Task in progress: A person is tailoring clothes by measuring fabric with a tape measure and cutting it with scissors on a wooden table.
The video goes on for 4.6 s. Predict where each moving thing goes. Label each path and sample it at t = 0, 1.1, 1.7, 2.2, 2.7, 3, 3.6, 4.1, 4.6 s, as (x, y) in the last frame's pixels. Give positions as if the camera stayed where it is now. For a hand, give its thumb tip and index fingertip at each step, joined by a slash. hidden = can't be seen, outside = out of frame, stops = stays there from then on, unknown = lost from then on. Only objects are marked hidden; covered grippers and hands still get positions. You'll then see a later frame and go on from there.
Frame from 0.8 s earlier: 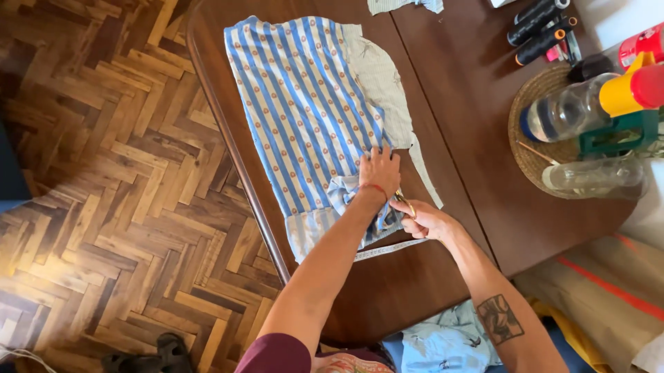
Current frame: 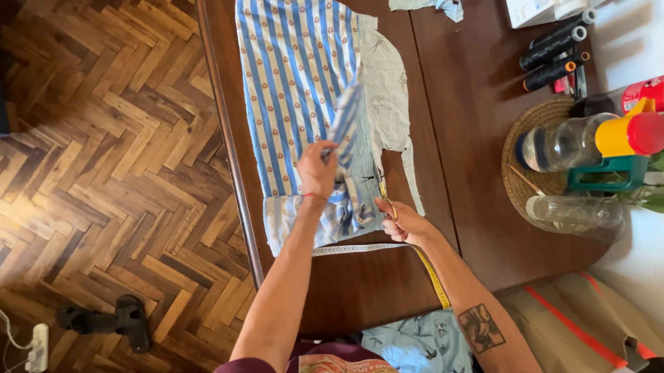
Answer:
gold-handled scissors: (384, 193) (382, 183) (381, 180) (379, 178) (379, 173) (378, 164) (376, 157) (375, 151) (373, 144)
left hand: (337, 157)/(340, 150) (381, 205)/(374, 195) (382, 210)/(376, 194) (379, 210)/(375, 195) stops
right hand: (377, 197)/(383, 211) (375, 181)/(382, 203) (373, 177)/(378, 202) (370, 175)/(373, 195) (371, 168)/(368, 190) (372, 159)/(370, 183) (370, 155)/(370, 176) (368, 147)/(369, 168) (367, 140)/(368, 163)

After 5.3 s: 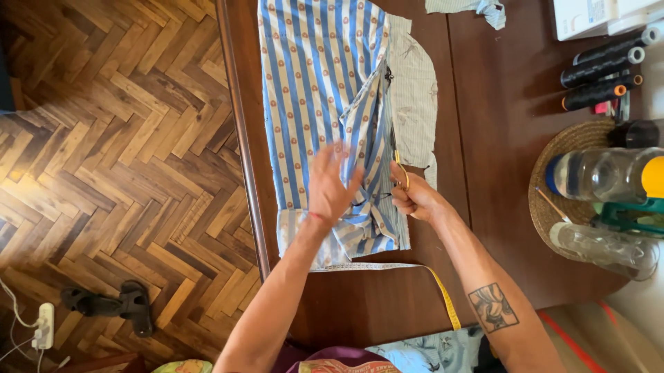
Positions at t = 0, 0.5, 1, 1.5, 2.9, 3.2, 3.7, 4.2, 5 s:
gold-handled scissors: (398, 161) (399, 161) (403, 170) (404, 172) (421, 242) (427, 271) (379, 314) (339, 317) (378, 205)
left hand: (365, 173)/(352, 152) (402, 165)/(404, 140) (400, 152)/(405, 129) (399, 148)/(404, 139) (363, 240)/(363, 228) (357, 252)/(356, 241) (218, 285)/(217, 276) (85, 234)/(84, 222) (233, 177)/(244, 165)
right hand: (394, 159)/(392, 180) (391, 162)/(399, 183) (388, 167)/(402, 184) (387, 176)/(402, 185) (429, 250)/(414, 269) (439, 268)/(421, 287) (377, 325)/(364, 338) (299, 298)/(328, 309) (351, 213)/(375, 217)

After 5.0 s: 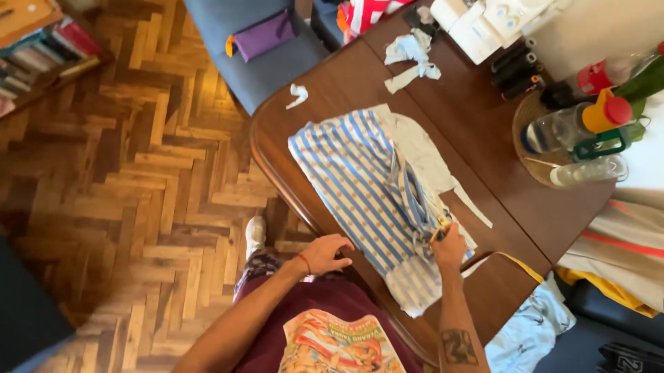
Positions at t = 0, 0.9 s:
gold-handled scissors: (443, 222) (447, 238)
left hand: (355, 262)/(353, 249) (345, 180)/(349, 171)

